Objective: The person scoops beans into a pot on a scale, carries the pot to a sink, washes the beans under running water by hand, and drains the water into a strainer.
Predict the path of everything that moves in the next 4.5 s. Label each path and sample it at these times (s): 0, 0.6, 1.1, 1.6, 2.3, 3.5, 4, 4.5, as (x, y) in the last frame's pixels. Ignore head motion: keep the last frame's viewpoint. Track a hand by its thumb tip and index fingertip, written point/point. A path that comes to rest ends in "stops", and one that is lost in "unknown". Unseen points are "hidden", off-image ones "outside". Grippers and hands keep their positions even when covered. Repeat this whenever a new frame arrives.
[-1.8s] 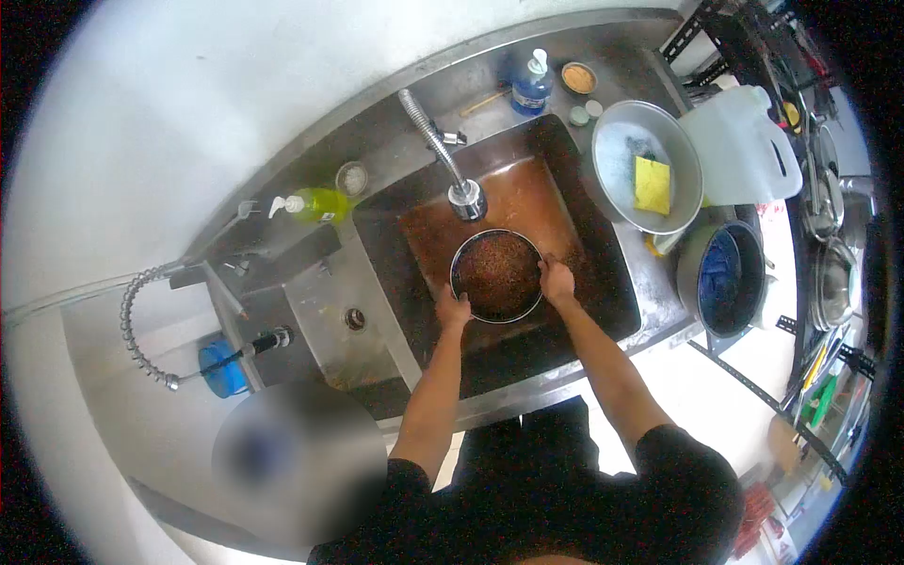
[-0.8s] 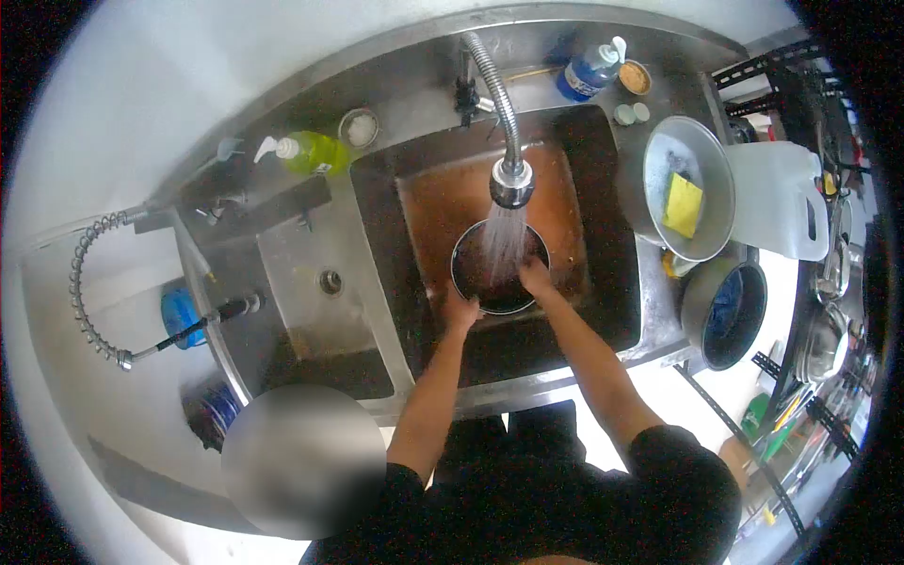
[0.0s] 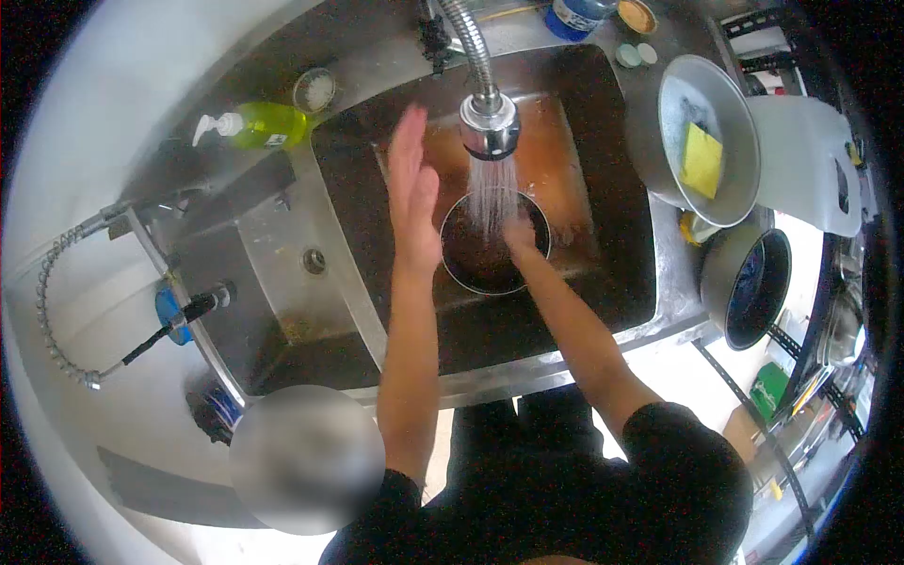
round metal pot of beans: (494, 242) (494, 242) (498, 230) (493, 228) (488, 228) (490, 223) (488, 243) (490, 257)
chrome flexible faucet with spray head: (489, 124) (483, 140) (484, 155) stops
left hand: (438, 167)/(418, 125) (452, 135)/(458, 120) (457, 256)/(450, 245) (450, 258)/(445, 239) (446, 257)/(447, 242) (461, 246)/(442, 221) (452, 273)/(429, 238) (446, 281)/(424, 245)
right hand: (500, 211)/(509, 216) (488, 201)/(496, 190) (481, 215)/(491, 212) (461, 241)/(465, 231) (460, 231)/(464, 227) (471, 238)/(464, 218) (460, 253)/(456, 232) (468, 247)/(467, 235)

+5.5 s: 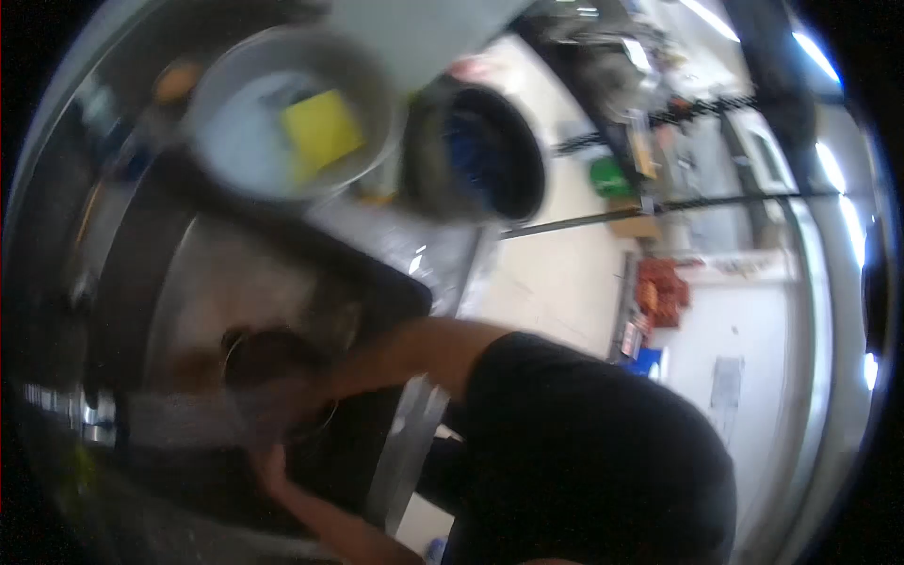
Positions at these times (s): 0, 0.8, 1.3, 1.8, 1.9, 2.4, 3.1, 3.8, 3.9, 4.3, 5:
left hand: (273, 433)/(247, 425) (272, 423)/(232, 403) (270, 424)/(229, 405) (272, 425)/(232, 404) (272, 422)/(233, 402) stops
right hand: (279, 412)/(264, 399) (270, 367)/(259, 353) (263, 380)/(252, 368) (281, 387)/(269, 387) (280, 379)/(270, 377) (284, 371)/(270, 377) (276, 368)/(257, 361) (269, 373)/(246, 359) (267, 391)/(247, 381) (285, 373)/(274, 373) (295, 368)/(275, 363)

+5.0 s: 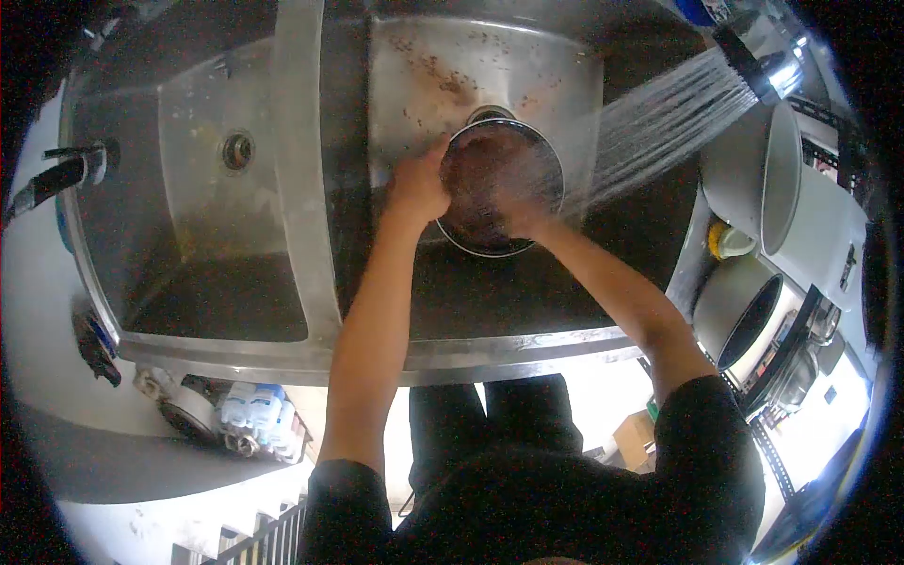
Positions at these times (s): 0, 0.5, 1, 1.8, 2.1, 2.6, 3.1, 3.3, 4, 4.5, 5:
right hand: (487, 199)/(484, 174) (466, 200)/(458, 186) (487, 164)/(487, 145) (478, 170)/(485, 153) (477, 208)/(469, 194) (478, 172)/(479, 159) (489, 189)/(489, 173) (474, 188)/(476, 173) (478, 200)/(475, 180) (484, 206)/(482, 182) (462, 188)/(463, 166)

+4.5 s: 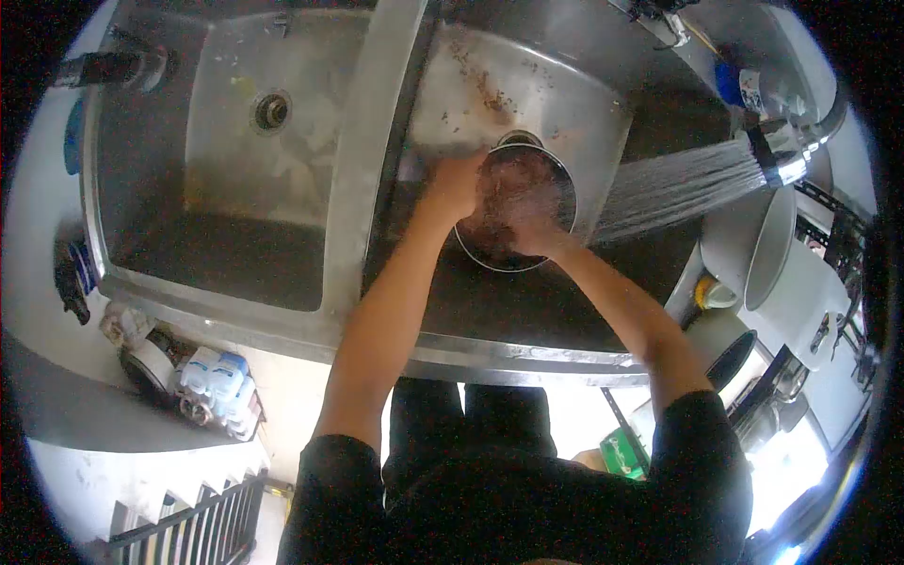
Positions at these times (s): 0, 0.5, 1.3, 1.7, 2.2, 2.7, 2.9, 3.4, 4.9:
left hand: (473, 183)/(486, 147) (465, 191)/(486, 148) (464, 190)/(488, 145) (467, 190)/(487, 147) (471, 194)/(485, 149) (470, 187)/(487, 147) (471, 191)/(487, 148) (469, 186)/(491, 144) (462, 177)/(442, 185)
right hand: (502, 221)/(504, 199) (487, 200)/(491, 180) (484, 206)/(486, 184) (501, 192)/(508, 167) (514, 188)/(524, 167) (493, 209)/(499, 184) (495, 193)/(508, 169) (498, 192)/(519, 168) (627, 146)/(627, 153)

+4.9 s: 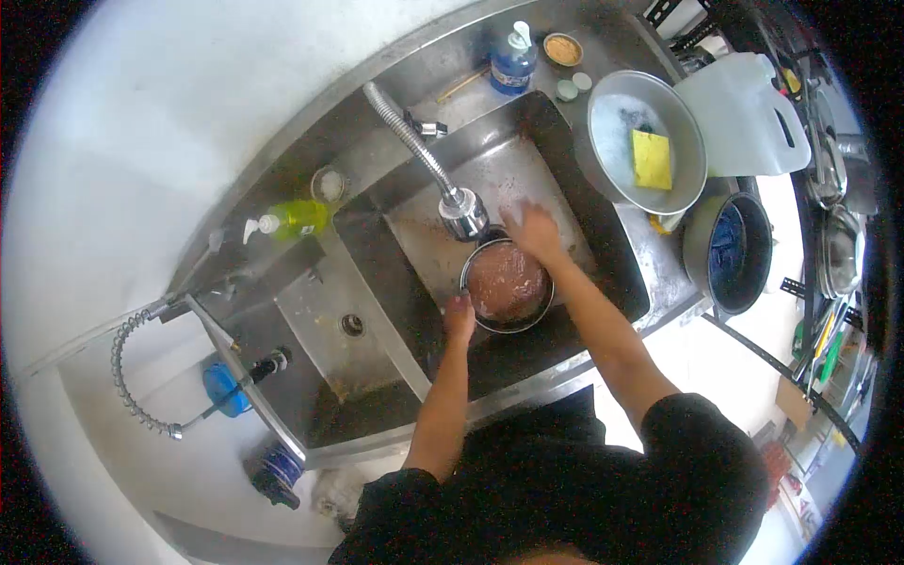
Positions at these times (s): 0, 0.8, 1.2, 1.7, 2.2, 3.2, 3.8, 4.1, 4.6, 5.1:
left hand: (466, 293)/(463, 302) (461, 271)/(459, 276) (467, 268)/(462, 273) (467, 272)/(462, 279) (466, 274)/(463, 281) (467, 275)/(464, 281) (467, 273)/(464, 279) (466, 274)/(462, 277) (464, 291)/(466, 280) (410, 258)/(416, 252)
right hand: (505, 208)/(518, 201) (542, 248)/(541, 242) (551, 253)/(551, 249) (548, 256)/(547, 255) (546, 256)/(546, 255) (547, 256)/(545, 253) (546, 260)/(546, 256) (547, 260)/(546, 254) (459, 128)/(445, 132) (485, 281)/(495, 272)

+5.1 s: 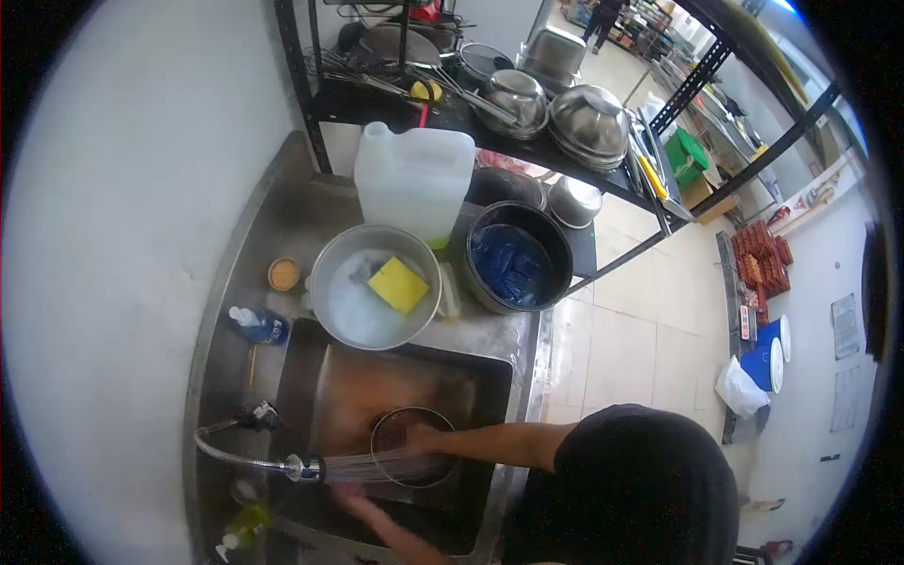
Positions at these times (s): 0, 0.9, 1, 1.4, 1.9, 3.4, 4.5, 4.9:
round metal pot of beans: (414, 446) (414, 446) (414, 446) (414, 446) (414, 446) (415, 447) (415, 429) (418, 411)
chrome flexible faucet with spray head: (304, 468) (308, 444) (307, 444) (314, 441) (312, 442) (301, 439) stops
left hand: (337, 485)/(340, 476) (308, 454)/(282, 452) (306, 454)/(280, 450) (271, 417)/(280, 423) (273, 440)/(282, 430) (400, 475)/(384, 472) (395, 460)/(383, 449) (400, 446)/(384, 436)
right hand: (401, 452)/(402, 440) (393, 441)/(387, 432) (394, 442)/(387, 433) (396, 455)/(385, 442) (395, 444)/(391, 440) (410, 447)/(406, 441) (406, 424)/(400, 413) (418, 425)/(407, 416)

